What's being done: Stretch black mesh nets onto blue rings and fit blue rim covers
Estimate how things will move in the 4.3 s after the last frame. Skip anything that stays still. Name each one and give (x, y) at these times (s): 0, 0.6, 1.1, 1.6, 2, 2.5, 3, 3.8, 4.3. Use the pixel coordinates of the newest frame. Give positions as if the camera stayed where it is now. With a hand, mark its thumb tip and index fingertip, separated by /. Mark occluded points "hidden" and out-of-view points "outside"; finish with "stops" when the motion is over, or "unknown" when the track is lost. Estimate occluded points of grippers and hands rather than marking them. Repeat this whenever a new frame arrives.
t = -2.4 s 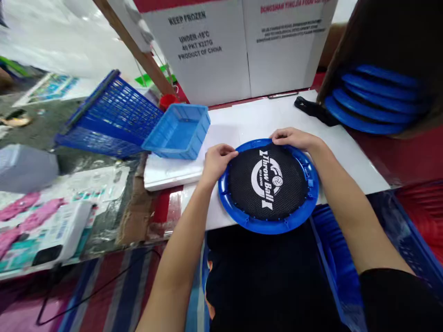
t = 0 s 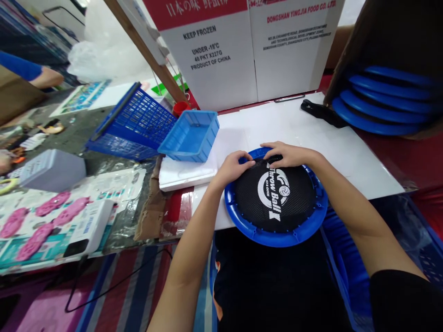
blue ring with black Throw Ball mesh: (276, 195) (275, 194) (276, 195) (275, 195) (274, 195) (273, 199) (281, 210) stops
left hand: (253, 162)/(252, 162) (250, 155)/(249, 155) (251, 156)/(248, 156) (250, 156)/(247, 156) (250, 157)/(249, 157) (258, 164)/(261, 162) (266, 169)/(265, 171) (264, 171)/(261, 170) (256, 162)/(257, 163)
right hand: (269, 168)/(264, 164) (268, 151)/(268, 152) (268, 149)/(265, 152) (269, 149)/(265, 152) (272, 150)/(269, 155) (277, 153)/(275, 157) (266, 165)/(267, 165) (263, 172)/(263, 172) (258, 160)/(259, 164)

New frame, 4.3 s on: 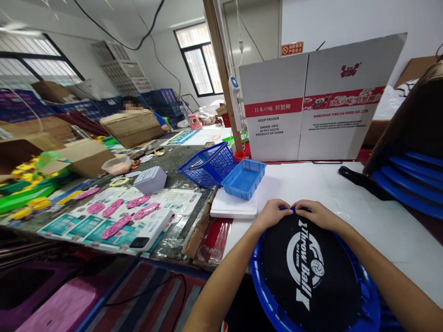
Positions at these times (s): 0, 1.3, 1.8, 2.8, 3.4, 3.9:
blue ring with black Throw Ball mesh: (311, 273) (303, 268) (298, 244) (298, 238) (300, 236) (294, 237)
blue plastic rim cover: (426, 161) (426, 161) (426, 161) (440, 170) (419, 167) (376, 195)
left hand: (291, 211)/(292, 213) (289, 210)/(290, 214) (294, 207)/(298, 201) (295, 213)/(294, 202) (290, 217)/(287, 204) (288, 221)/(284, 206)
right hand: (295, 211)/(295, 214) (317, 205)/(316, 207) (305, 209)/(298, 199) (436, 166)/outside (393, 201)/(407, 194) (353, 223)/(354, 215)

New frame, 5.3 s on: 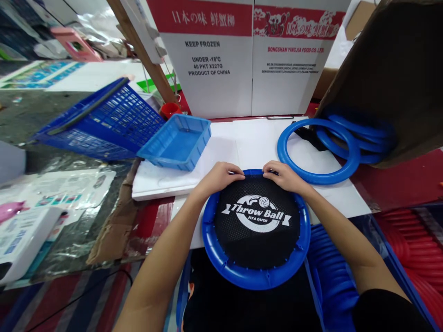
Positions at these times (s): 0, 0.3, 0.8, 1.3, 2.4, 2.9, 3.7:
left hand: (244, 177)/(244, 179) (241, 178)/(243, 174) (241, 177)/(242, 173) (240, 175)/(242, 174) (250, 187)/(252, 184) (252, 185)/(255, 183) (248, 177)/(248, 178)
right hand: (263, 174)/(265, 177) (262, 173)/(265, 176) (263, 173)/(266, 176) (263, 174)/(266, 177) (258, 188)/(248, 185) (258, 189)/(255, 185) (256, 176)/(256, 179)

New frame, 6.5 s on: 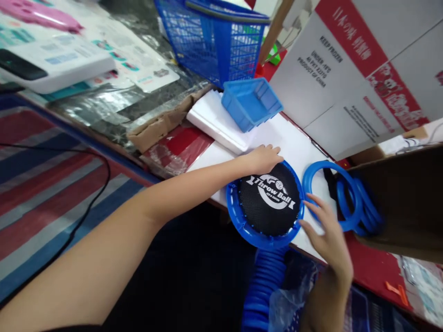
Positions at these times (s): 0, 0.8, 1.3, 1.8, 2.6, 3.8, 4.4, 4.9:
blue ring with black Throw Ball mesh: (267, 199) (275, 180) (282, 154) (286, 153) (302, 156) (331, 142) (341, 144) (368, 134)
blue plastic rim cover: (332, 196) (332, 196) (337, 202) (345, 186) (319, 163) (369, 164) (396, 149) outside
left hand: (275, 162)/(278, 163) (279, 165)/(278, 159) (274, 173)/(276, 162) (274, 161)/(263, 153) (288, 162)/(280, 146) (386, 98)/(342, 118) (374, 102)/(351, 119) (398, 98)/(363, 114)

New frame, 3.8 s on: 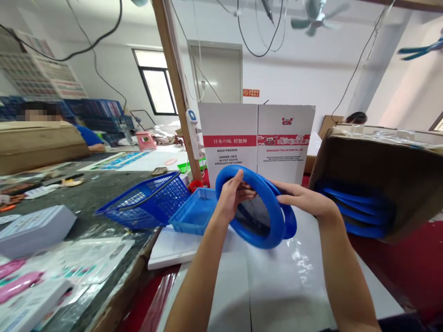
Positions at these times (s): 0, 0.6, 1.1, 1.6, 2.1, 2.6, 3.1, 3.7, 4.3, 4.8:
blue ring with black Throw Ball mesh: (249, 207) (246, 212) (239, 210) (238, 213) (239, 212) (242, 209) (240, 207) (241, 198) (240, 195) (248, 198)
blue plastic rim cover: (271, 210) (259, 205) (249, 199) (242, 205) (242, 203) (244, 201) (241, 200) (242, 192) (244, 192) (250, 190)
left hand: (246, 172)/(247, 185) (239, 182)/(249, 185) (234, 185)/(244, 186) (234, 184)/(246, 188) (231, 183)/(245, 186) (229, 190)/(241, 191) (227, 193)/(243, 188) (222, 200)/(241, 187) (235, 192)/(233, 194) (229, 211)/(238, 203)
right hand: (273, 199)/(259, 181) (244, 201)/(249, 172) (239, 217)/(255, 172) (233, 227)/(244, 179) (228, 230)/(242, 182) (233, 229)/(240, 183) (232, 231)/(238, 185) (226, 235)/(234, 189) (220, 230)/(220, 203) (268, 191)/(265, 181)

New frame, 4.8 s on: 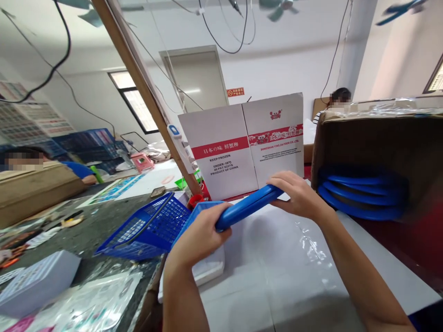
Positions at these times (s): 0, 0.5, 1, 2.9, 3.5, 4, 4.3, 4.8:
blue ring with black Throw Ball mesh: (248, 208) (244, 212) (244, 206) (253, 183) (264, 210) (268, 238) (262, 233) (253, 238)
blue plastic rim cover: (246, 203) (244, 206) (243, 200) (253, 174) (263, 201) (267, 229) (262, 225) (253, 230)
left hand: (230, 227)/(239, 215) (216, 224)/(226, 214) (209, 218)/(208, 213) (200, 204)/(205, 184) (240, 229)/(224, 206) (261, 300)/(228, 232) (266, 269)/(244, 238) (249, 266)/(227, 240)
right hand: (268, 197)/(263, 186) (270, 226)/(262, 204) (282, 204)/(277, 184) (301, 193)/(299, 174) (300, 215)/(293, 187) (325, 258)/(301, 213) (305, 259)/(282, 226) (295, 270)/(274, 229)

